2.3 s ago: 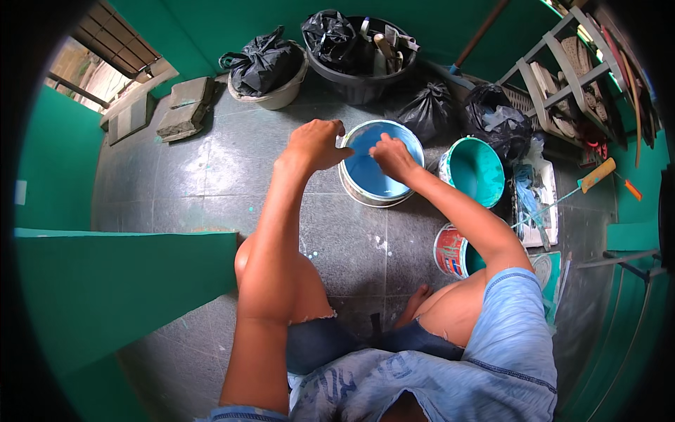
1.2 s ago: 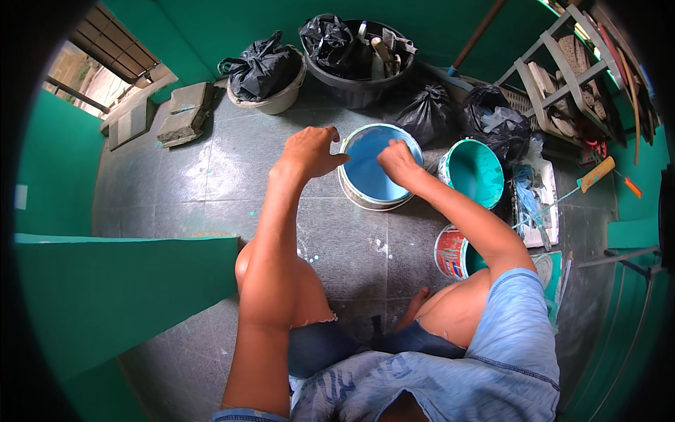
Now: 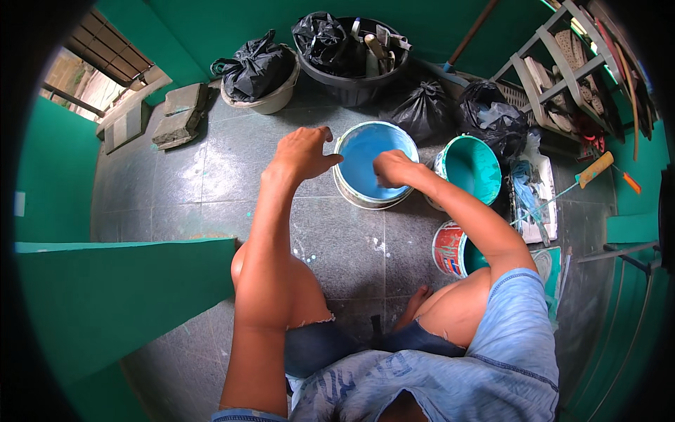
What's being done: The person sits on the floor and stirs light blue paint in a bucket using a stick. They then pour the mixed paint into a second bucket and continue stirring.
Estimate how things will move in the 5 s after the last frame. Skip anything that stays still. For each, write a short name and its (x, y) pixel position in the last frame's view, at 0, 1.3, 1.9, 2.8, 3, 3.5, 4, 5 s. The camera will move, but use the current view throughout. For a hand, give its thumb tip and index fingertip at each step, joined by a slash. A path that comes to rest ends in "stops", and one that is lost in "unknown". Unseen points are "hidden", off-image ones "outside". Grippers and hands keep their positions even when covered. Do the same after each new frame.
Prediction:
flat paint-covered stirring stick: hidden hidden (359, 162) (363, 177) (365, 180) (366, 174) (368, 163) (383, 130)
right hand: (384, 174)/(383, 173) (395, 162)/(394, 162) (368, 160)/(368, 160) (390, 166)/(390, 166) (371, 174)/(372, 175) (376, 170)/(377, 170) (379, 159)/(376, 157) (392, 124)/(390, 118)

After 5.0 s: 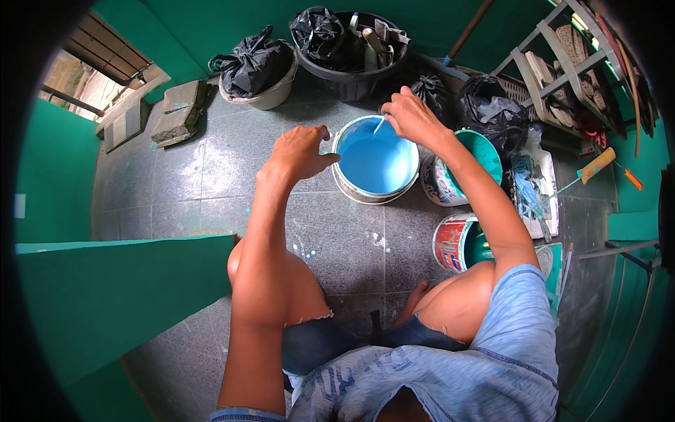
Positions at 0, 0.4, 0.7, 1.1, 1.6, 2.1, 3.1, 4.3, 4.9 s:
flat paint-covered stirring stick: (380, 124) (380, 126) (364, 121) (370, 123) (378, 173) (376, 178) (366, 152) (375, 172) (361, 153)
right hand: (388, 119)/(387, 113) (389, 120)/(388, 116) (382, 116)/(380, 111) (386, 115)/(386, 113) (380, 164)/(384, 163) (377, 168)/(381, 169) (378, 150)/(380, 151) (377, 165)/(378, 163) (366, 152)/(370, 154)

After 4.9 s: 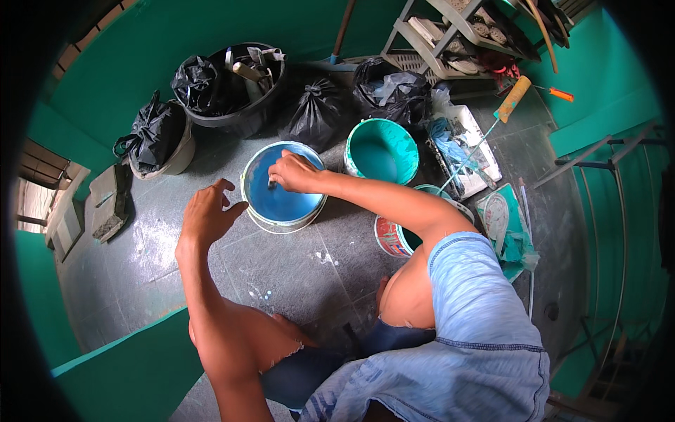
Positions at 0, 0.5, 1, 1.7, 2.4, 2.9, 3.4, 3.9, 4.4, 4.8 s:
flat paint-covered stirring stick: (272, 184) (273, 182) hidden hidden hidden (272, 204) (279, 207) (278, 205) (279, 202) (279, 195)
left hand: (243, 208)/(229, 190) (246, 207)/(231, 189) (241, 210)/(227, 191) (230, 214)/(221, 197) (246, 211)/(233, 192) stops
right hand: (276, 181)/(281, 182) (278, 179)/(280, 178) (278, 178)/(280, 178) (271, 202)/(264, 195) (278, 196)/(279, 195) (281, 205)/(281, 199) (285, 201)/(285, 200) (285, 201)/(285, 199) (285, 198)/(288, 196) (294, 192)/(297, 193)

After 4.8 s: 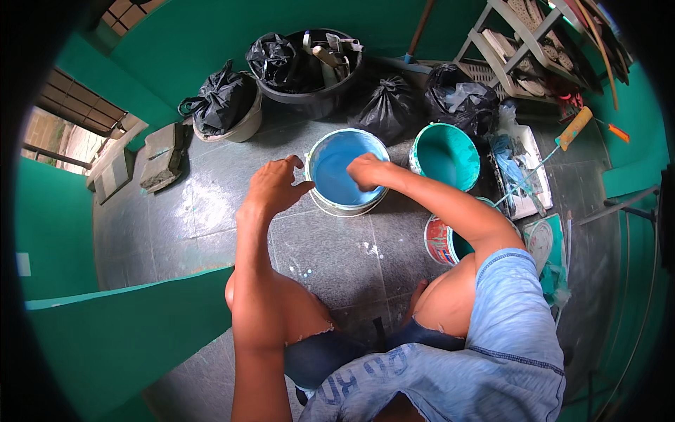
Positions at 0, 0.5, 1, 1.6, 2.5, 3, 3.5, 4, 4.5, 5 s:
flat paint-covered stirring stick: (343, 179) (347, 170) (351, 159) (366, 129) hidden hidden hidden hidden hidden hidden
left hand: (312, 185)/(299, 166) (310, 185)/(297, 166) (308, 180)/(295, 161) (296, 177)/(282, 159) (298, 183)/(283, 165) stops
right hand: (358, 179)/(360, 180) (365, 177)/(364, 174) (372, 134)/(371, 133) (387, 108)/(389, 107) (360, 180)/(362, 180) (355, 178)/(355, 177) (359, 176)/(363, 176) (366, 179)/(366, 178) (356, 182)/(358, 181) (357, 183)/(357, 182)

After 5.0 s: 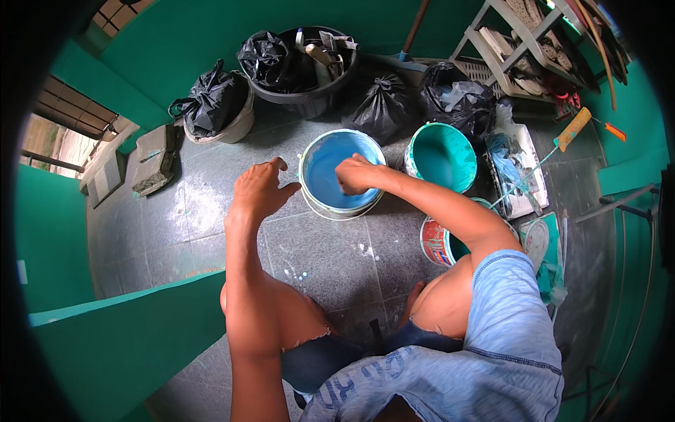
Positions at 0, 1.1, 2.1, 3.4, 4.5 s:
flat paint-covered stirring stick: hidden (334, 165) (356, 125) (351, 187) hidden
left hand: (299, 186)/(283, 168) (302, 186)/(286, 167) (267, 177)/(263, 160) (272, 177)/(256, 160) (281, 178)/(264, 161)
right hand: (352, 184)/(352, 183) (340, 166)/(342, 167) (388, 98)/(387, 98) (355, 179)/(355, 178) (335, 177)/(337, 178)

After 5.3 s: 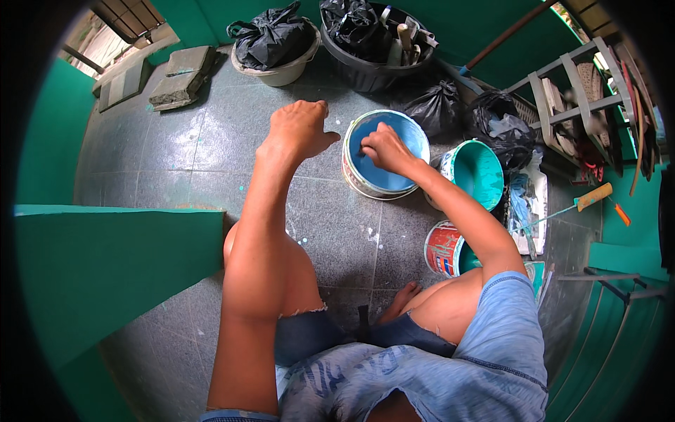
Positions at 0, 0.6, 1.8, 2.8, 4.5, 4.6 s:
flat paint-covered stirring stick: (361, 152) (365, 164) (371, 175) (381, 151) (376, 151) (385, 146)
right hand: (369, 150)/(370, 150) (373, 161)/(374, 162) (378, 168)/(380, 170) (394, 157)/(394, 156) (385, 152)/(387, 151) (396, 150)/(396, 149)

